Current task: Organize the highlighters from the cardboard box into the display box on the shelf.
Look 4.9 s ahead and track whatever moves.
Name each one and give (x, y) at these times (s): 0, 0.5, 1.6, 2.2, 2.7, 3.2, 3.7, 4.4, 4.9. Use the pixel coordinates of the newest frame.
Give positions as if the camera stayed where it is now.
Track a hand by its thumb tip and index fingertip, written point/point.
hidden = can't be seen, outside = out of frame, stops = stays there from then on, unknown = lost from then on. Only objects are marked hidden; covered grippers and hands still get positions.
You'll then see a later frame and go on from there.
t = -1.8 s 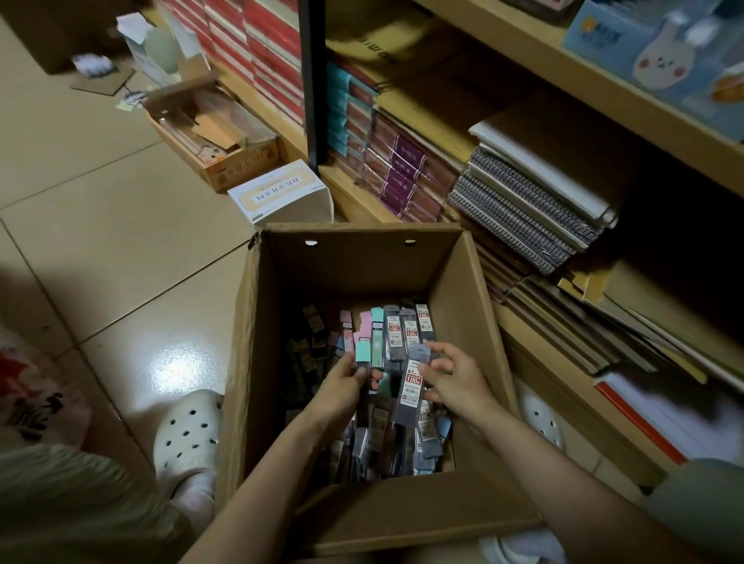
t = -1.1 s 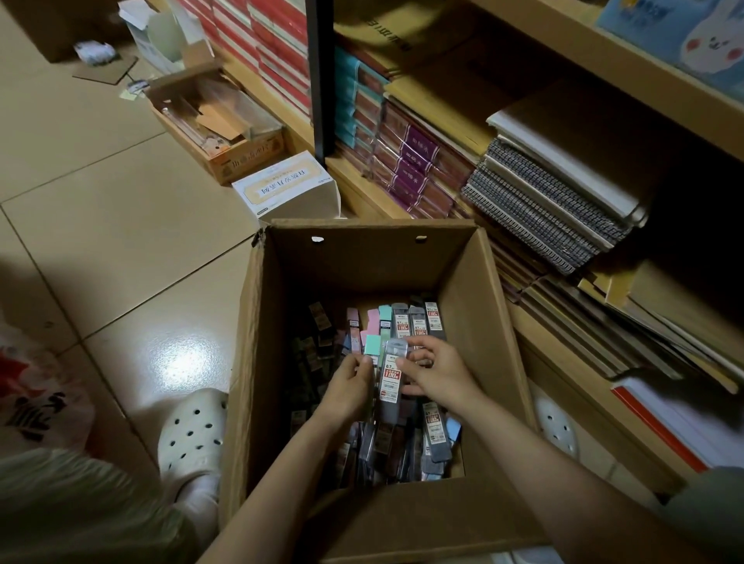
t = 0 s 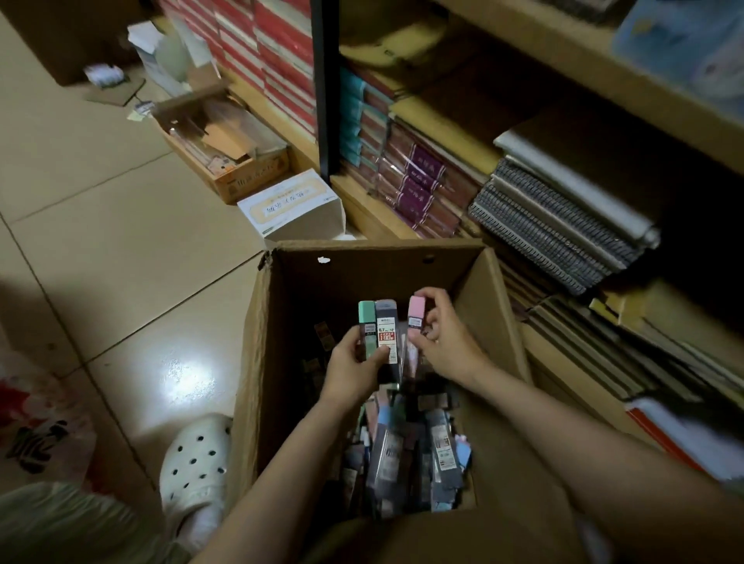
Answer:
green-capped slim case: (369, 328) (544, 83) outside outside outside outside outside outside outside
grey case with white and red label: (387, 340) (572, 103) (735, 9) outside outside outside outside outside outside
pink slim case: (414, 331) outside outside outside hidden hidden hidden hidden hidden
left hand: (385, 347)/(385, 327) (581, 109)/(589, 44) outside outside outside outside outside outside (676, 104)/outside
right hand: (408, 332)/(412, 295) outside outside outside outside outside outside outside outside

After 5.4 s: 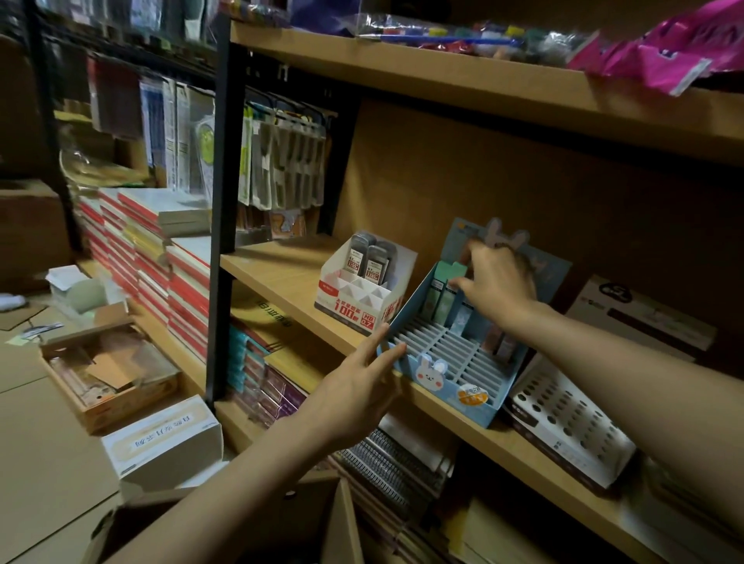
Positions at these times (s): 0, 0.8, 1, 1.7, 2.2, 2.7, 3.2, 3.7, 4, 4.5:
large brown cardboard box: (267, 529) (267, 529) (267, 529) (267, 529) (267, 529) (267, 529) (267, 529) outside outside outside
left hand: (400, 389)/(410, 333) (396, 391)/(409, 334) (376, 411)/(394, 355) outside outside outside outside outside outside outside
right hand: (449, 277)/(467, 263) (456, 277)/(461, 262) (423, 299)/(416, 277) outside outside outside (270, 552)/(277, 524) outside/(336, 490) (273, 535)/(265, 465) (245, 540)/(230, 509)

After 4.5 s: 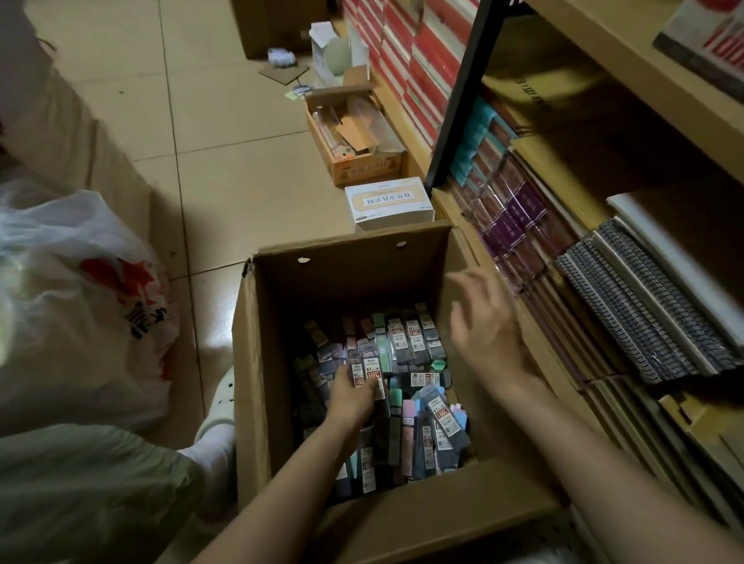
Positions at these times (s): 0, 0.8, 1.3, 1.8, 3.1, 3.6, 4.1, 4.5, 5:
grey case with white and red label: (357, 372) (354, 388) (368, 341) (541, 227) (659, 24) (694, 32) (688, 10) (736, 31) (644, 7)
grey case with white and red label: (374, 377) (371, 388) (392, 341) (621, 225) (731, 4) outside outside outside outside
grey case with white and red label: (421, 379) (411, 359) (422, 351) (718, 324) outside outside hidden hidden hidden
left hand: (372, 375)/(355, 363) (369, 389)/(360, 382) (392, 345)/(389, 338) (593, 240)/(596, 201) outside outside outside outside outside
right hand: (455, 304)/(448, 273) (419, 368)/(405, 354) (432, 361)/(439, 327) (618, 331)/(743, 110) outside outside outside outside outside

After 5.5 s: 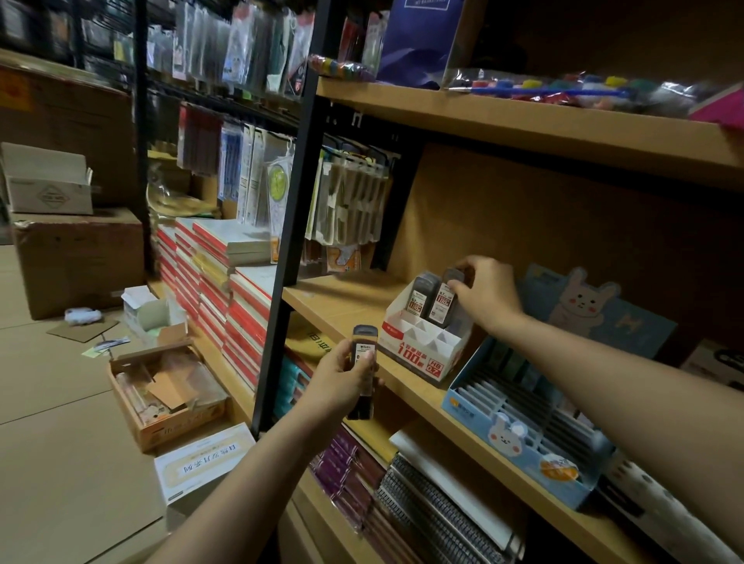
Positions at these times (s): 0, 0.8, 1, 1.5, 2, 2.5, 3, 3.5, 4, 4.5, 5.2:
grey case with white and red label: (363, 367) (469, 290) (475, 295) (461, 320) stops
left hand: (372, 351)/(383, 342) (434, 357)/(426, 312) (434, 378)/(429, 321) (435, 371)/(434, 322) (432, 393)/(428, 336) outside outside outside outside outside outside
right hand: (451, 278)/(452, 269) (489, 262)/(485, 256) (489, 261)/(488, 259) (466, 299)/(471, 296) (470, 295)/(473, 293) outside outside outside outside outside outside

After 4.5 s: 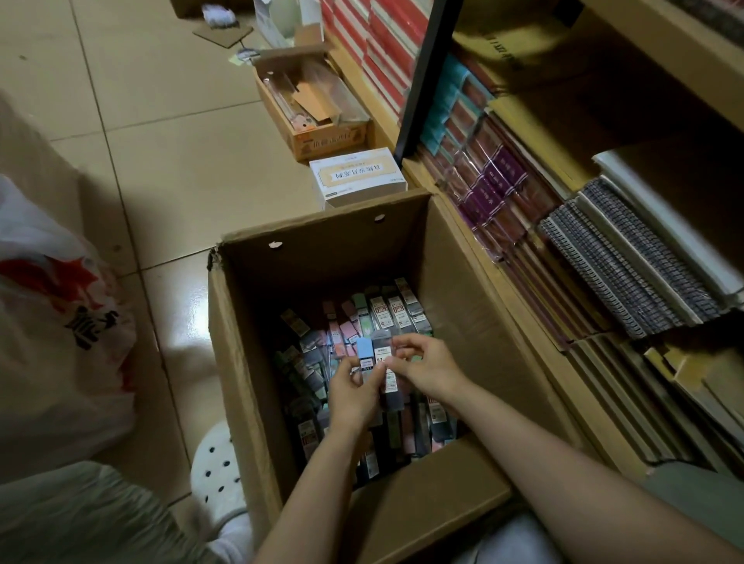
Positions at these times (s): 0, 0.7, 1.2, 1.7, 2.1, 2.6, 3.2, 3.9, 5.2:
blue-capped slim case: (366, 361) (334, 364) (495, 223) outside outside outside outside outside outside
grey case with white and red label: (388, 372) (357, 368) (506, 245) outside outside outside outside outside outside
green-capped slim case: (394, 427) (393, 383) (601, 267) hidden hidden outside outside outside outside
left hand: (382, 361)/(376, 364) (352, 361)/(341, 361) (526, 239)/(516, 213) outside outside outside outside outside outside
right hand: (386, 360)/(386, 344) (382, 388)/(388, 343) (565, 239)/(593, 194) unknown

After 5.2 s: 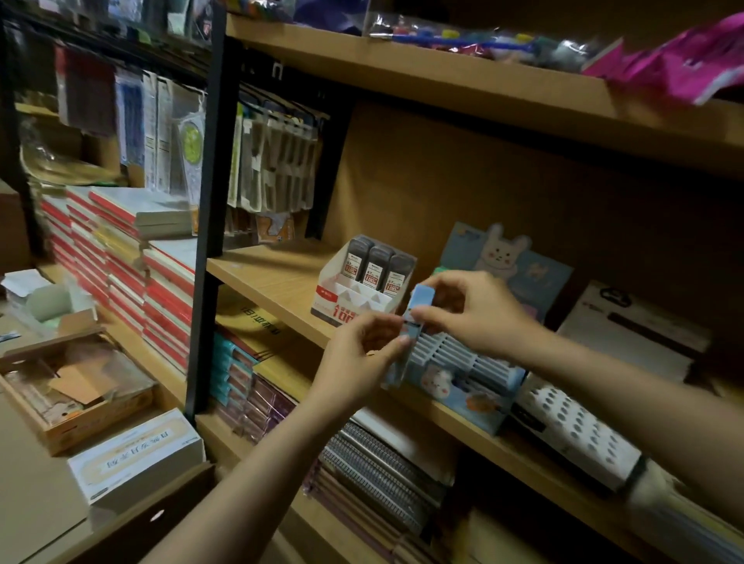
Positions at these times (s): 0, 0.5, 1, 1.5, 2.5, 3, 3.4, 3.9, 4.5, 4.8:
blue-capped slim case: (410, 327) (493, 306) (484, 310) (483, 313) hidden hidden hidden hidden hidden hidden
left hand: (407, 338)/(408, 319) (431, 412)/(442, 349) (423, 408)/(442, 350) (421, 408)/(442, 350) outside outside outside outside outside outside
right hand: (412, 307)/(414, 296) (497, 283)/(505, 267) (486, 293)/(498, 271) (482, 303)/(493, 286) outside outside outside outside outside outside

